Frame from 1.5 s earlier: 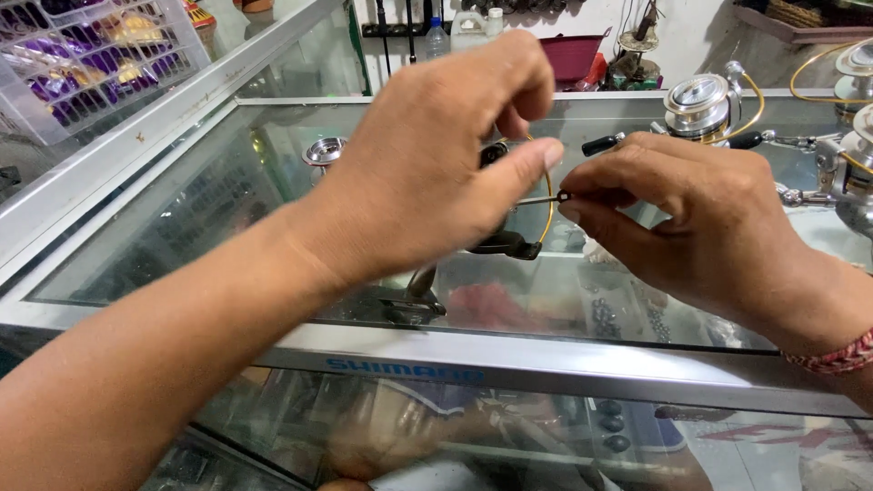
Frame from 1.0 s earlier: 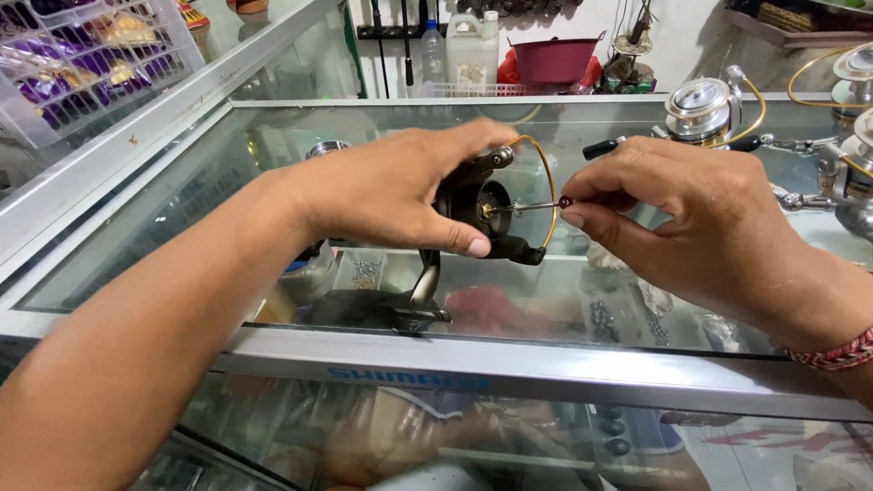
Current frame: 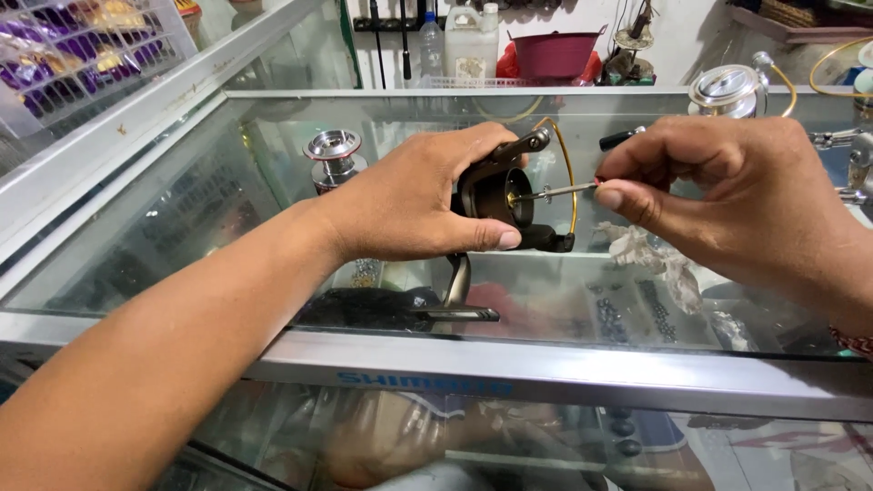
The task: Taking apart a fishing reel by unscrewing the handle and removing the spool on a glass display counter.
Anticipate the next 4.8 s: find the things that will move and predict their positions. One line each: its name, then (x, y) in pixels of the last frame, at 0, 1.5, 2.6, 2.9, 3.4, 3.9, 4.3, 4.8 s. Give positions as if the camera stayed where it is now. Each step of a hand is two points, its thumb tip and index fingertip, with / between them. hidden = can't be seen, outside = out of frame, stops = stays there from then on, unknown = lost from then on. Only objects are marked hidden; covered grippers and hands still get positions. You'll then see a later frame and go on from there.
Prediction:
small red washer: (599, 181) (599, 182) (599, 184) (602, 186) (597, 185) (585, 187) (577, 187) (559, 191)
left hand: (515, 241)/(522, 176) (516, 240)/(522, 177) (516, 241)/(526, 174) (515, 241)/(525, 178) (516, 241)/(527, 177) (514, 242)/(528, 174) (515, 240)/(527, 177) (515, 238)/(537, 163)
right hand: (599, 195)/(604, 187) (601, 189)/(601, 177) (603, 195)/(606, 180) (606, 194)/(604, 176) (605, 194)/(599, 177) (591, 194)/(589, 185) (578, 189)/(580, 186) (565, 205)/(564, 190)

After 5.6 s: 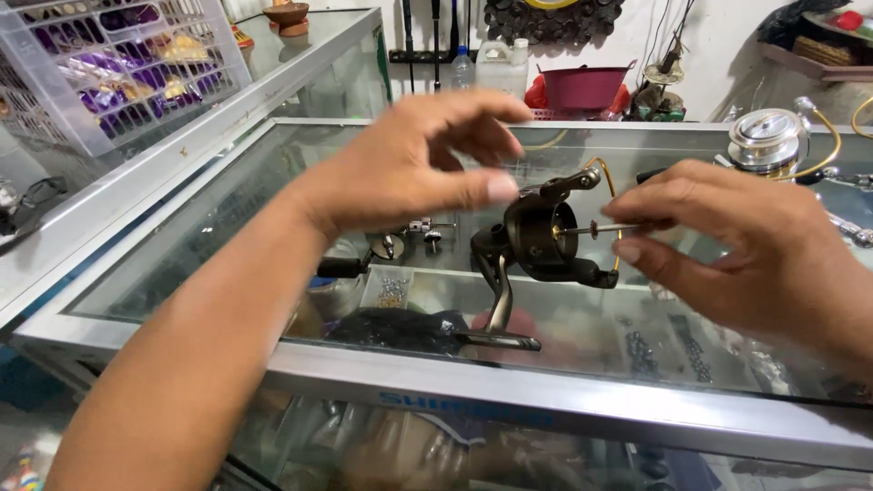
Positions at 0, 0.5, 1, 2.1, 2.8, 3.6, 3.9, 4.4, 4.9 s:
red and silver spool: (385, 187) (387, 187) (402, 115) (728, 342) (774, 333) (663, 230) (651, 223) (657, 230) (647, 221)
left hand: (511, 191)/(532, 130) (423, 212)/(410, 147) (432, 133)/(427, 85) (712, 323)/outside (828, 425)/outside (529, 282)/(569, 184) (544, 273)/(549, 233) (543, 268)/(532, 231) (534, 268)/(522, 230)
right hand: (620, 253)/(611, 219) (683, 223)/(678, 209) (709, 228)/(710, 211) (742, 367)/(708, 290) (772, 369)/(729, 243) (708, 280)/(665, 186) (694, 275)/(663, 183) (701, 263)/(660, 187) (678, 251)/(653, 188)

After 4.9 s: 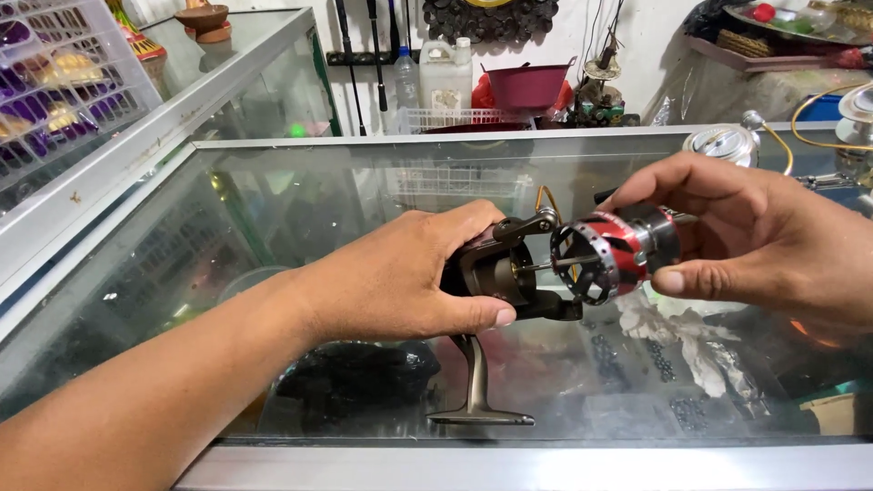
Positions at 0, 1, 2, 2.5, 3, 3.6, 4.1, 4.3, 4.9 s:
red and silver spool: (615, 252) (607, 258) (617, 252) (618, 252) (616, 254) (585, 262) (580, 261) (559, 267) (555, 264)
left hand: (502, 317)/(485, 272) (504, 318)/(495, 269) (509, 318)/(505, 268) (507, 318)/(504, 266) (505, 317)/(503, 267) (509, 320)/(512, 263) (507, 323)/(502, 267) (510, 322)/(505, 267) (515, 328)/(514, 261)
right hand: (649, 281)/(616, 211) (644, 284)/(608, 209) (653, 282)/(620, 200) (659, 282)/(623, 196) (664, 296)/(628, 196) (636, 314)/(606, 200) (634, 305)/(612, 203) (628, 305)/(605, 219) (616, 318)/(589, 214)

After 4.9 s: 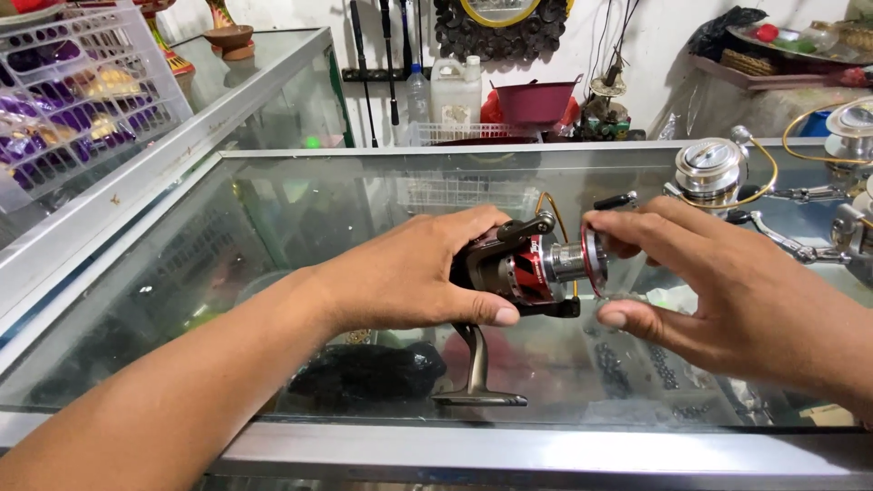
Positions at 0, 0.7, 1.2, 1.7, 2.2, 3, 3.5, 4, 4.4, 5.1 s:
black drag knob: hidden hidden (328, 293) (331, 286) (403, 252) (642, 243) (628, 244) stops
left hand: (514, 319)/(515, 261) (386, 285)/(407, 247) (337, 277)/(363, 250) (342, 312)/(350, 275) (404, 286)/(414, 251) (568, 293)/(624, 147) (558, 326)/(580, 200) (553, 324)/(580, 205) stops
right hand: (610, 316)/(586, 220) (639, 289)/(624, 226) (635, 303)/(623, 247) (637, 301)/(625, 259) (661, 280)/(656, 232) (639, 269)/(634, 224) (626, 268)/(622, 225) (632, 270)/(623, 230) (635, 275)/(635, 249) (646, 249)/(635, 244)

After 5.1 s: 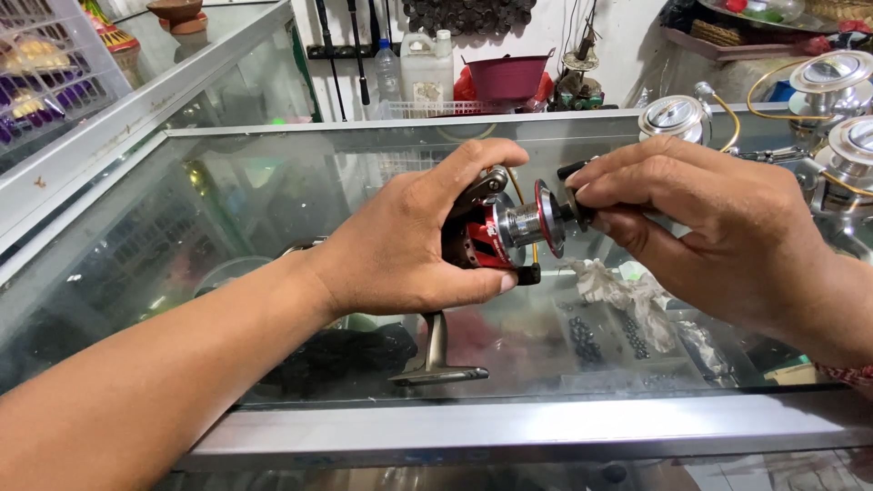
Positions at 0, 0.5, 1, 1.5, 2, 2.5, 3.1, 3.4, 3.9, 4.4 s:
black drag knob: (577, 209) (573, 211) (561, 210) (561, 217) stops
right hand: (600, 207)/(587, 201) (588, 217)/(585, 199) (577, 208)/(562, 186) (588, 234)/(575, 204) (601, 217)/(576, 190) (605, 208)/(595, 197) (599, 217)/(575, 209) (602, 247)/(575, 239) (603, 236)/(573, 203) (601, 257)/(573, 250)

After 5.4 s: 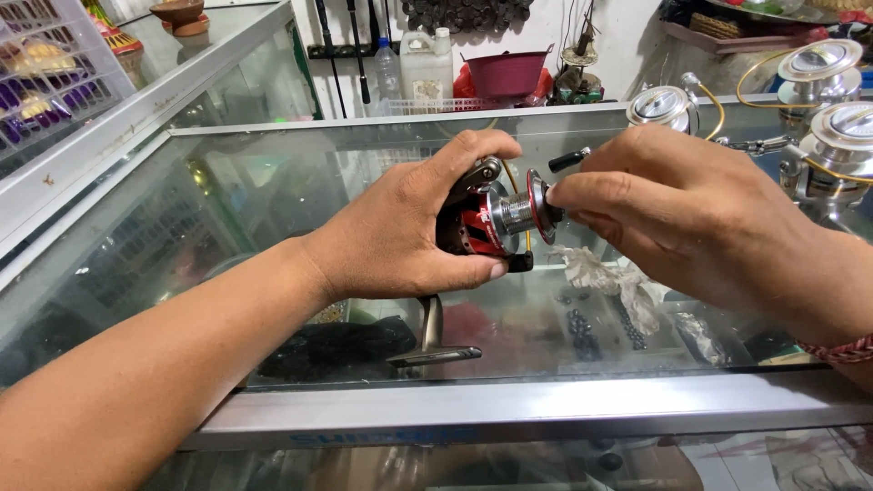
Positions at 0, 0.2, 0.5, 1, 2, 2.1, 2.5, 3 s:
dark spinning reel body with gold bail: (450, 226) (451, 228) (450, 229) (446, 229) (444, 245) (442, 247) (448, 234) (443, 232)
left hand: (495, 274)/(518, 162) (497, 274)/(518, 162) (497, 276)/(520, 161) (503, 278)/(523, 164) (479, 206)/(532, 174) (481, 209)/(533, 177) (497, 290)/(527, 169) (494, 284)/(518, 167)
right hand: (581, 217)/(561, 196) (577, 209)/(562, 188) (561, 204)/(589, 242) (569, 215)/(559, 201) (542, 269)/(535, 182) (539, 269)/(535, 183) (562, 242)/(572, 201) (594, 297)/(576, 290)

